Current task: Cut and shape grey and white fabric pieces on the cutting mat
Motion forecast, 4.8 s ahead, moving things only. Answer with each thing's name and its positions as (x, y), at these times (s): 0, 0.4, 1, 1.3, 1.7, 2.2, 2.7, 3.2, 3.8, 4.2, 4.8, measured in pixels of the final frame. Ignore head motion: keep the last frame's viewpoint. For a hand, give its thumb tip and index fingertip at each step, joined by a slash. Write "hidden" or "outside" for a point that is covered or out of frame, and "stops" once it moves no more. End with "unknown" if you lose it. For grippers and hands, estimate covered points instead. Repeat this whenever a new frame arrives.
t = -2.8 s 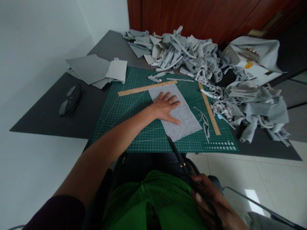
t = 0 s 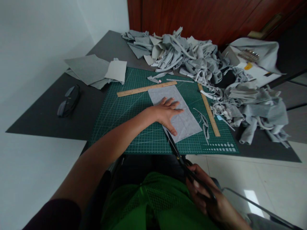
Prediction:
black tailor's scissors: (182, 165) (182, 164) (182, 165) (182, 165) (181, 165) (181, 164) (180, 160) (179, 159) (180, 160) (180, 160) (179, 157)
left hand: (175, 136)/(184, 111) (180, 133)/(183, 111) (175, 112)/(173, 97) (175, 113)/(173, 97) (175, 113)/(173, 97) (175, 115)/(173, 97) stops
right hand: (194, 182)/(187, 173) (194, 181)/(188, 173) (191, 183)/(186, 174) (190, 183)/(186, 175) (189, 183)/(185, 175) (190, 180)/(186, 174) (190, 175)/(185, 169) (189, 173)/(185, 168) (189, 173)/(185, 168) (189, 174)/(185, 168) (188, 169)/(185, 166)

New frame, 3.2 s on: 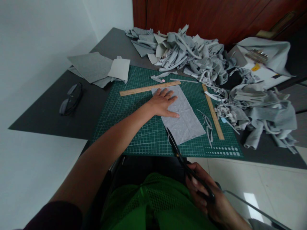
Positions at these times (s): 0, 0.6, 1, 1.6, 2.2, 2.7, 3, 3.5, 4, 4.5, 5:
right hand: (192, 177)/(187, 172) (191, 177)/(187, 171) (192, 178)/(187, 171) (191, 173)/(188, 169) (190, 169)/(185, 166) (189, 169)/(185, 166) (189, 170)/(185, 166) (189, 170)/(185, 167) (188, 170)/(185, 167) (195, 178)/(190, 175) (190, 177)/(187, 176)

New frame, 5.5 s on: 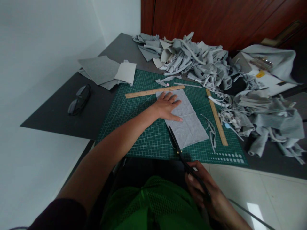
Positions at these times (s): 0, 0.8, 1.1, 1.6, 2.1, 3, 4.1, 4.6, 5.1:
black tailor's scissors: (183, 160) (183, 158) (182, 158) (183, 158) (183, 158) (185, 163) (184, 156) (184, 163) (185, 170)
light grey rectangular fabric piece: (182, 118) (182, 118) (182, 118) (182, 118) (182, 118) (182, 118) (182, 118) (189, 127) (188, 127)
right hand: (189, 173)/(186, 170) (189, 170)/(186, 167) (188, 170)/(186, 167) (189, 169)/(186, 165) (189, 170)/(186, 166) (193, 177)/(189, 173) (195, 168)/(188, 164) unknown

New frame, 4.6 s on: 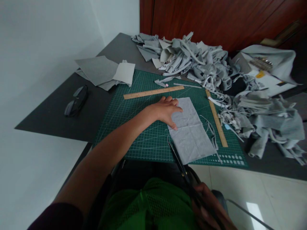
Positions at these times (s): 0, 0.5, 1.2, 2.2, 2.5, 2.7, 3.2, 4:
black tailor's scissors: (184, 166) (184, 173) (184, 172) (183, 163) stops
left hand: (175, 129)/(182, 113) (174, 130)/(182, 112) (176, 129)/(183, 113) (172, 122)/(181, 112) stops

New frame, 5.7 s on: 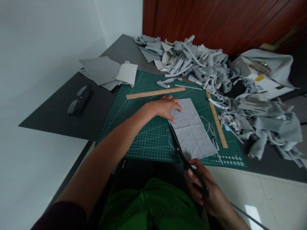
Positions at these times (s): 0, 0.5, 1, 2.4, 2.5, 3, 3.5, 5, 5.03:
black tailor's scissors: (183, 157) (183, 157) (183, 156) (184, 161) (186, 164) (188, 165) (185, 159) (184, 154) (185, 154)
left hand: (174, 123)/(181, 114) (173, 123)/(181, 114) (174, 121)/(181, 114) (172, 118)/(180, 111) (173, 120)/(180, 113) (174, 117)/(181, 113) stops
right hand: (189, 170)/(186, 167) (189, 170)/(186, 167) (190, 167)/(187, 165) (194, 174)/(189, 171) (197, 178)/(191, 175) (197, 180)/(191, 177) (191, 171)/(186, 170) (192, 165)/(189, 162) (192, 165)/(189, 162)

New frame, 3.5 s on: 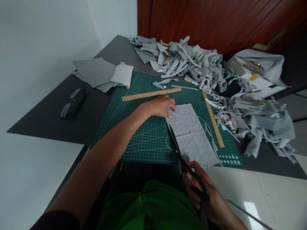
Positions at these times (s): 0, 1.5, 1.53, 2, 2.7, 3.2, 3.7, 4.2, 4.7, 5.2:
black tailor's scissors: (182, 160) (182, 155) (182, 156) (182, 156) (185, 166) (184, 162) (181, 150) stops
left hand: (170, 118)/(176, 113) (170, 118)/(177, 114) (170, 118)/(177, 114) (170, 118)/(176, 114) (169, 113)/(175, 111) (167, 108)/(169, 108) stops
right hand: (188, 174)/(184, 172) (189, 167)/(187, 164) (189, 167)/(187, 164) (189, 167)/(187, 163) (197, 181)/(190, 179) (192, 175)/(187, 174) (188, 160)/(186, 158) (186, 157)/(185, 156) (188, 158)/(186, 156) (187, 159)/(186, 158)

